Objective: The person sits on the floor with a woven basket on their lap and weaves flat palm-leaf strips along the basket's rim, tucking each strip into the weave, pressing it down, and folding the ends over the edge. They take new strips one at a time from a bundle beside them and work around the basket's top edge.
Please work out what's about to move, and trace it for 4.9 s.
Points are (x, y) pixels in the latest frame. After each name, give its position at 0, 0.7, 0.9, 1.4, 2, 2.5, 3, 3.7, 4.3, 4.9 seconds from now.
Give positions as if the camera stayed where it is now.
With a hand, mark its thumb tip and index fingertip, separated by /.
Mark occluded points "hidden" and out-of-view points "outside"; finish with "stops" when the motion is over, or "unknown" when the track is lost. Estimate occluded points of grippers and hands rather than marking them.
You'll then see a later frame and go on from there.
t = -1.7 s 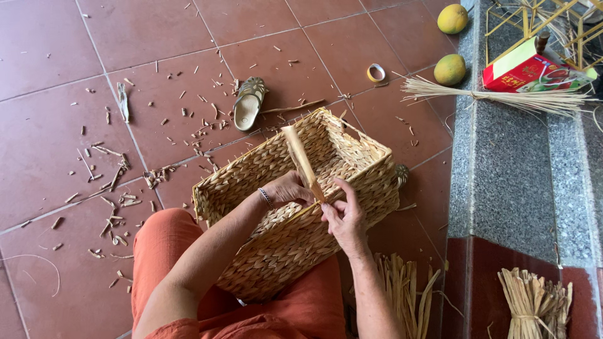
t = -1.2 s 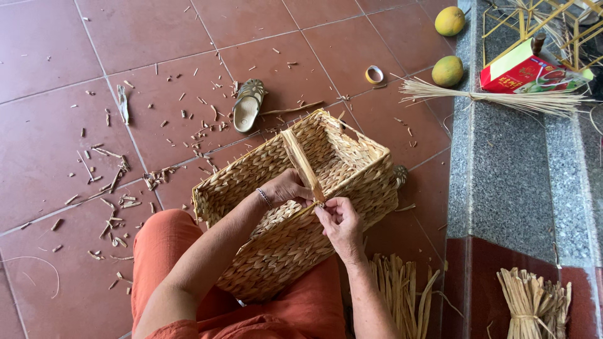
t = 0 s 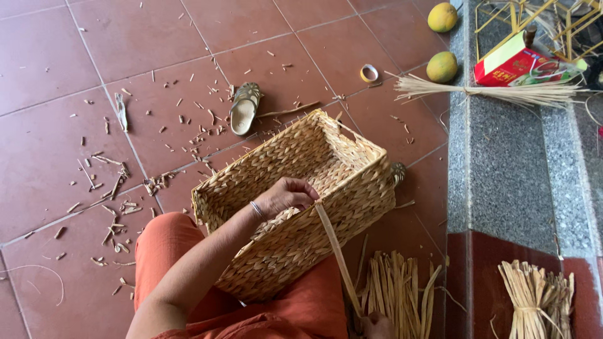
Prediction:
flat palm-leaf strip: (338, 254) (322, 235) (319, 237) (315, 239) (259, 222) (255, 165) (258, 174) (285, 173) (295, 170) (308, 191)
left hand: (312, 199)/(316, 198) (316, 201)/(312, 197) (312, 208)/(311, 200) (304, 215)/(319, 187) (290, 183)/(297, 187) (233, 150)/(225, 148) (212, 159)/(208, 151) (301, 197)/(301, 192) (308, 204)/(306, 193) (309, 199)/(312, 196)
right hand: (358, 317)/(360, 316) (324, 234)/(326, 238) (319, 242)/(323, 251) (312, 250)/(315, 259) (319, 198)/(320, 189) (312, 209)/(323, 180) (313, 211)/(323, 180) (312, 212)/(329, 190) (311, 212)/(314, 205) (324, 230)/(327, 237)

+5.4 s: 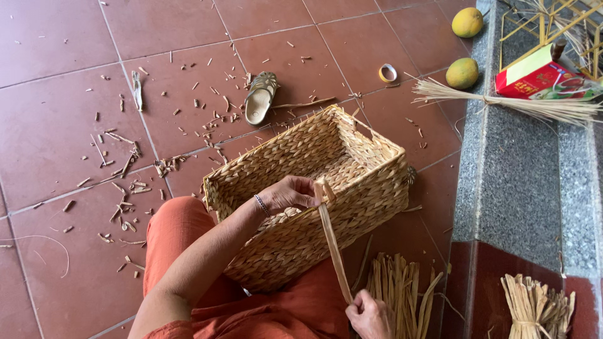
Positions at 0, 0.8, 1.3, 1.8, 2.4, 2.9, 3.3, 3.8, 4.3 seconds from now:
flat palm-leaf strip: (332, 240) (329, 232) (317, 233) (319, 233) (259, 199) (265, 159) (272, 165) (300, 171) (306, 171)
left hand: (318, 203)/(319, 197) (314, 206)/(309, 204) (317, 209)/(309, 206) (313, 213)/(315, 201) (299, 175)/(305, 184) (247, 140)/(211, 123) (230, 141)/(224, 136) (311, 191)/(313, 189) (316, 199)/(316, 188)
right hand: (357, 305)/(357, 306) (329, 230)/(328, 226) (315, 242)/(317, 254) (317, 248)/(316, 256) (326, 198)/(325, 189) (323, 204)/(324, 187) (324, 206)/(328, 182) (326, 207)/(346, 177) (322, 207)/(328, 204)

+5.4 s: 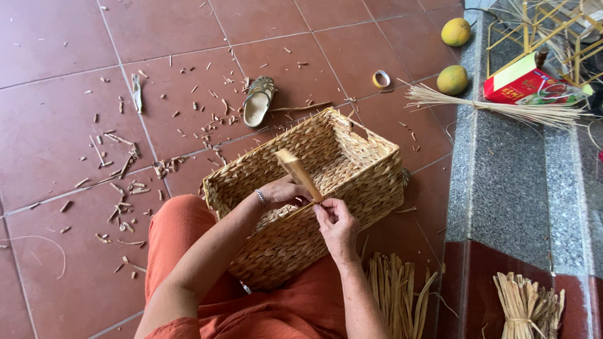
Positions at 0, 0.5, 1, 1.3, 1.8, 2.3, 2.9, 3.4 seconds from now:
flat palm-leaf strip: (300, 174) (319, 185) (330, 247) (331, 248) (316, 227) (306, 262) (309, 255) (270, 243)
left hand: (311, 197)/(314, 194) (311, 184)/(312, 186) (304, 212)/(317, 181) (307, 210)/(320, 197) (314, 209)/(313, 201) (319, 213)/(316, 204) (301, 218)/(316, 189) (281, 188)/(293, 187)
right hand: (317, 207)/(323, 205) (333, 229)/(333, 233) (354, 323)/(351, 323) (348, 311)/(354, 285) (315, 237)/(313, 242) (309, 239)/(309, 241) (305, 250)/(309, 258) (320, 210)/(323, 196)

